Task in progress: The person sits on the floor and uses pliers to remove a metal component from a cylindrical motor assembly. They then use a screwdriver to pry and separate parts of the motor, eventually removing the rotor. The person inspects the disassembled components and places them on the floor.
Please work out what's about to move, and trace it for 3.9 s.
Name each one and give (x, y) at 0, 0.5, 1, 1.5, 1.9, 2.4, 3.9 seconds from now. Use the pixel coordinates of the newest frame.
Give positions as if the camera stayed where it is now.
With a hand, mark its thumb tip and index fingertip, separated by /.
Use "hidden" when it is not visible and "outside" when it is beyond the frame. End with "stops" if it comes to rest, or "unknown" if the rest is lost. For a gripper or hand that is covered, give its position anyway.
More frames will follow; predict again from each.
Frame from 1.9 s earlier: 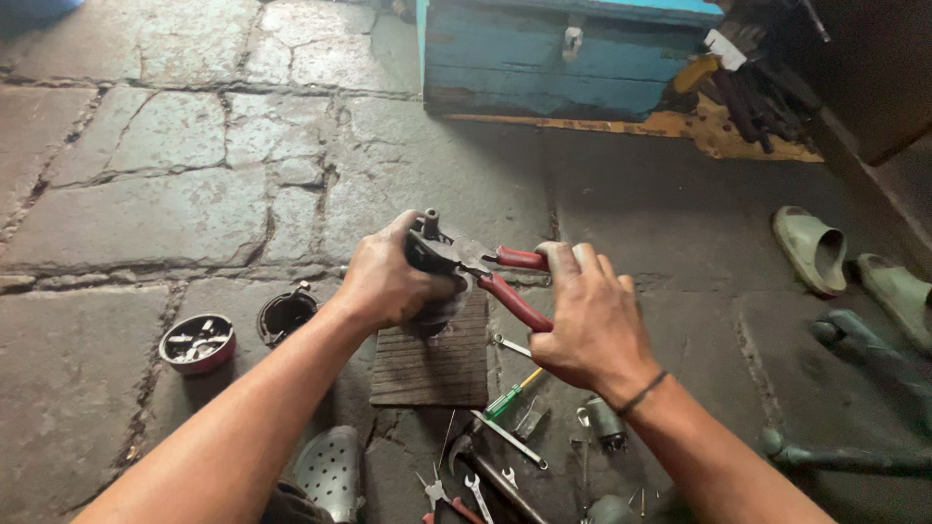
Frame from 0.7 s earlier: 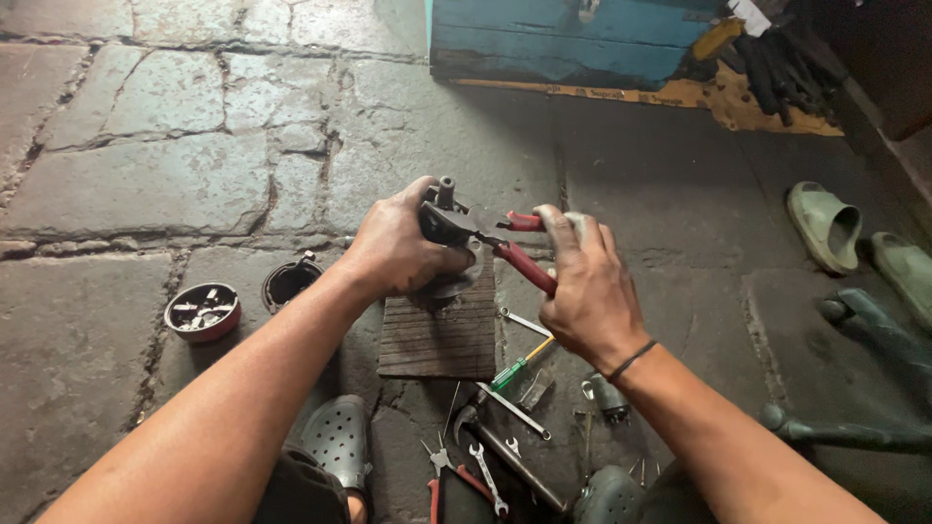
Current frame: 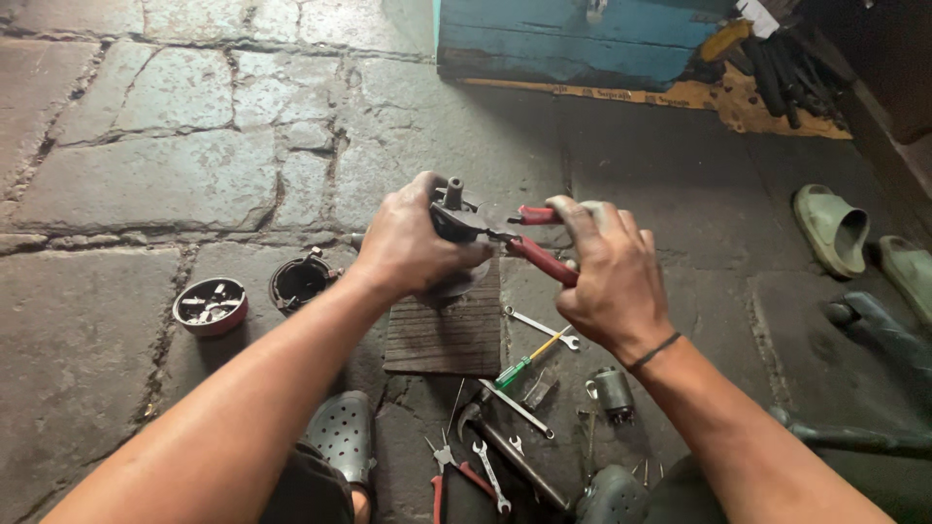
red-handled combination pliers: (514, 233) (526, 246) (515, 246) (516, 245) (525, 245) (528, 246) (573, 234)
left hand: (483, 253)/(442, 193) (483, 273)/(464, 216) (458, 274)/(464, 212) (486, 262)/(468, 224) (489, 267)/(475, 231) (493, 272)/(485, 231) (487, 262)/(488, 221)
right hand: (566, 265)/(559, 204) (593, 286)/(571, 208) (582, 300)/(566, 215) (568, 278)/(555, 212) (554, 270)/(548, 205) (546, 261)/(551, 212) (580, 294)/(556, 259)

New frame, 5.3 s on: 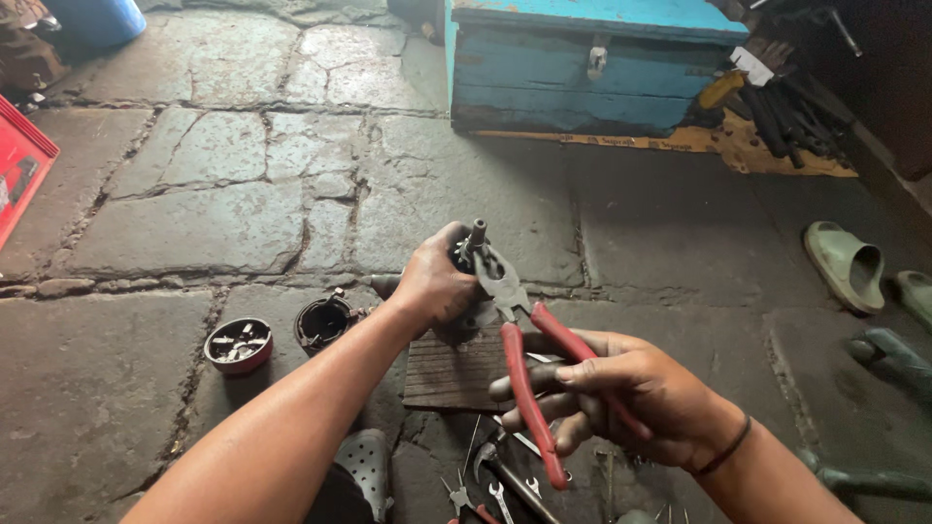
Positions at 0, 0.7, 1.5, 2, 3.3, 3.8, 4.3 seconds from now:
red-handled combination pliers: (524, 327) (508, 312) (502, 312) (498, 310) (502, 302) (526, 294) (577, 276)
metal motor rotor with shaft and pinion gear: (466, 288) (468, 291) (465, 290) (463, 288) (474, 285) (486, 296) (472, 291)
left hand: (495, 277)/(480, 258) (490, 278)/(482, 253) (481, 296)/(460, 209) (474, 286)/(471, 241) (501, 289)/(476, 241) (509, 297)/(495, 252) (500, 298)/(470, 242)
right hand: (569, 369)/(517, 343) (543, 329)/(495, 319) (529, 309)/(477, 321) (537, 308)/(472, 334) (547, 343)/(472, 311) (610, 309)/(490, 295) (642, 412)/(539, 286)

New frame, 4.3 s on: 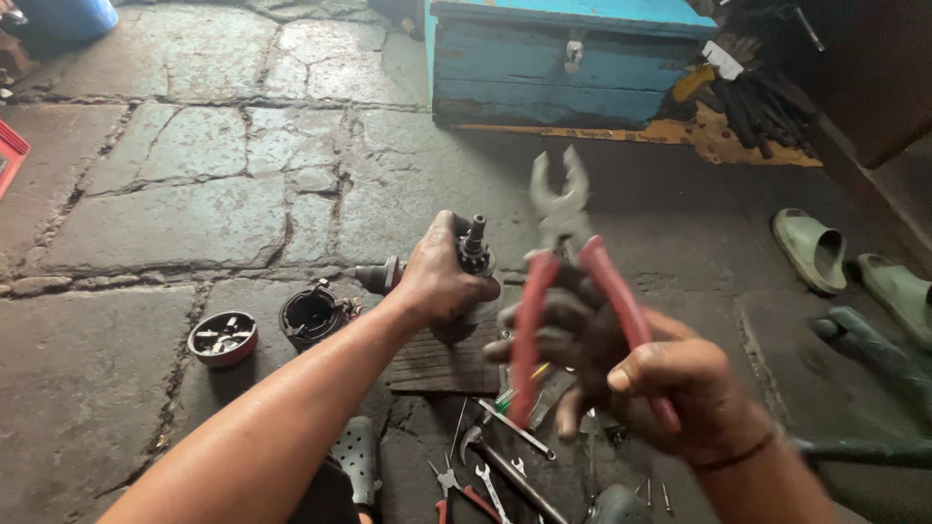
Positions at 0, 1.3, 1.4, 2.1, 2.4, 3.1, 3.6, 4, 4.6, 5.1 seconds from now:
red-handled combination pliers: (569, 258) (552, 282) (550, 281) (538, 281) (525, 292) (525, 290) (520, 289) (531, 286) (534, 277) (525, 281)
left hand: (493, 287)/(464, 233) (487, 299)/(460, 246) (487, 299)/(460, 245) (487, 302)/(463, 247) (488, 300)/(460, 247) (496, 303)/(464, 250) (492, 299)/(471, 247) (495, 298)/(476, 260) (504, 291)/(496, 245) (499, 289)/(489, 249)
right hand: (629, 381)/(533, 270) (612, 337)/(599, 316) (610, 337)/(597, 311) (591, 328)/(581, 307) (534, 317)/(553, 315) (538, 317)/(547, 312) (545, 331)/(540, 312) (538, 309)/(550, 298) (543, 297)/(559, 305) (528, 298)/(531, 287)

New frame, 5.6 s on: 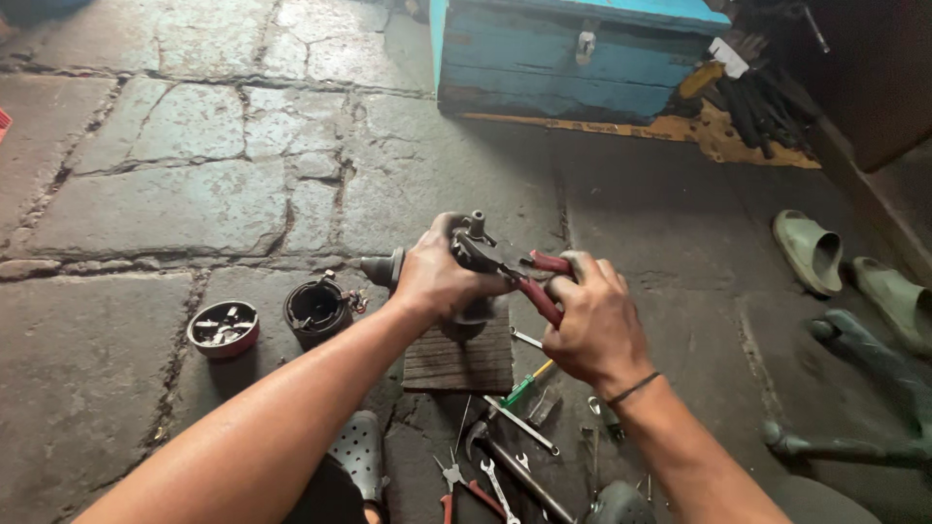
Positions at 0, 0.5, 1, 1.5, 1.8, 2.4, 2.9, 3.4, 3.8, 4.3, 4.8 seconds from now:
red-handled combination pliers: (527, 274) (528, 274) (523, 279) (523, 285) (533, 284) (524, 280) (520, 267) (511, 277) (521, 273) (519, 281) (504, 279)
metal motor rotor with shaft and pinion gear: (469, 279) (467, 288) (465, 289) (468, 291) (470, 295) (458, 286) (455, 290) (452, 293) (459, 298) (464, 294) (454, 282)
left hand: (505, 286)/(464, 224) (494, 297)/(483, 262) (492, 297)/(481, 262) (495, 302)/(484, 261) (489, 315)/(484, 267) (484, 299)/(458, 246) (485, 296)/(464, 249) (478, 302)/(471, 261) (482, 309)/(474, 268) (488, 307)/(486, 268) (480, 283)/(437, 209)
right hand: (533, 293)/(549, 298) (561, 315)/(565, 298) (551, 313)/(560, 309) (529, 305)/(535, 311) (577, 331)/(563, 299) (559, 326)/(556, 306) (574, 306)/(561, 287) (514, 290)/(517, 273) (528, 292)/(538, 274) (519, 291)/(521, 268) (518, 306)/(527, 278)

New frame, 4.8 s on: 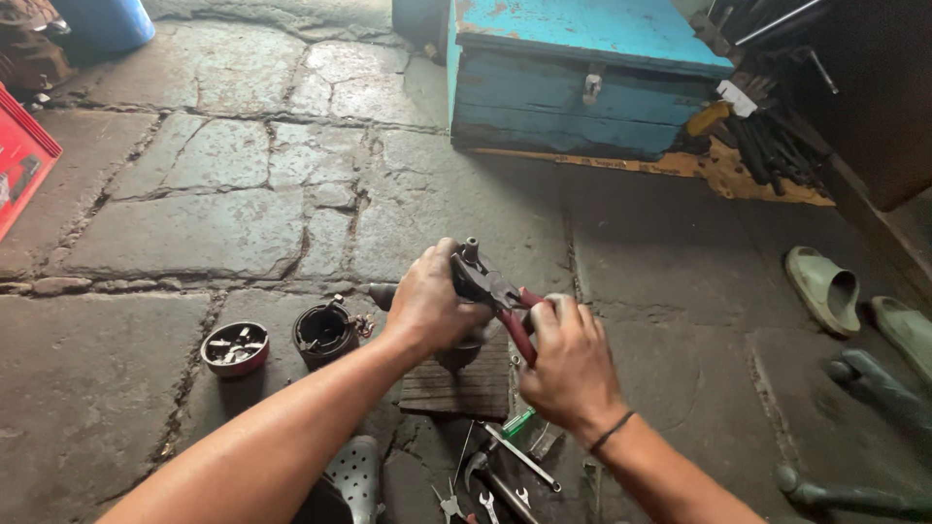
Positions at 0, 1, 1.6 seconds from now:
left hand: (488, 310)/(449, 238) (483, 320)/(476, 283) (488, 321)/(485, 289)
right hand: (524, 333)/(533, 305) (516, 318)/(523, 295) (579, 347)/(556, 312)

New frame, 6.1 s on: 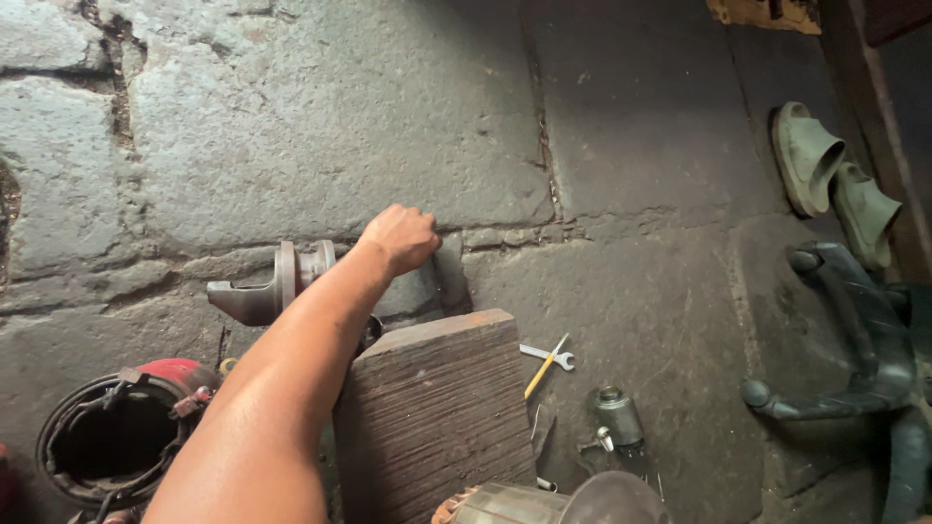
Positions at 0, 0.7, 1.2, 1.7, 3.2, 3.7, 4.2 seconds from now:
red-handled combination pliers: hidden hidden hidden hidden outside (807, 419) (685, 440)
small dark metal part: hidden (442, 204) outside hidden hidden hidden hidden
left hand: (427, 245)/(419, 248) (422, 222)/(424, 221) outside outside outside/(573, 433) outside/(559, 461) outside/(605, 494)

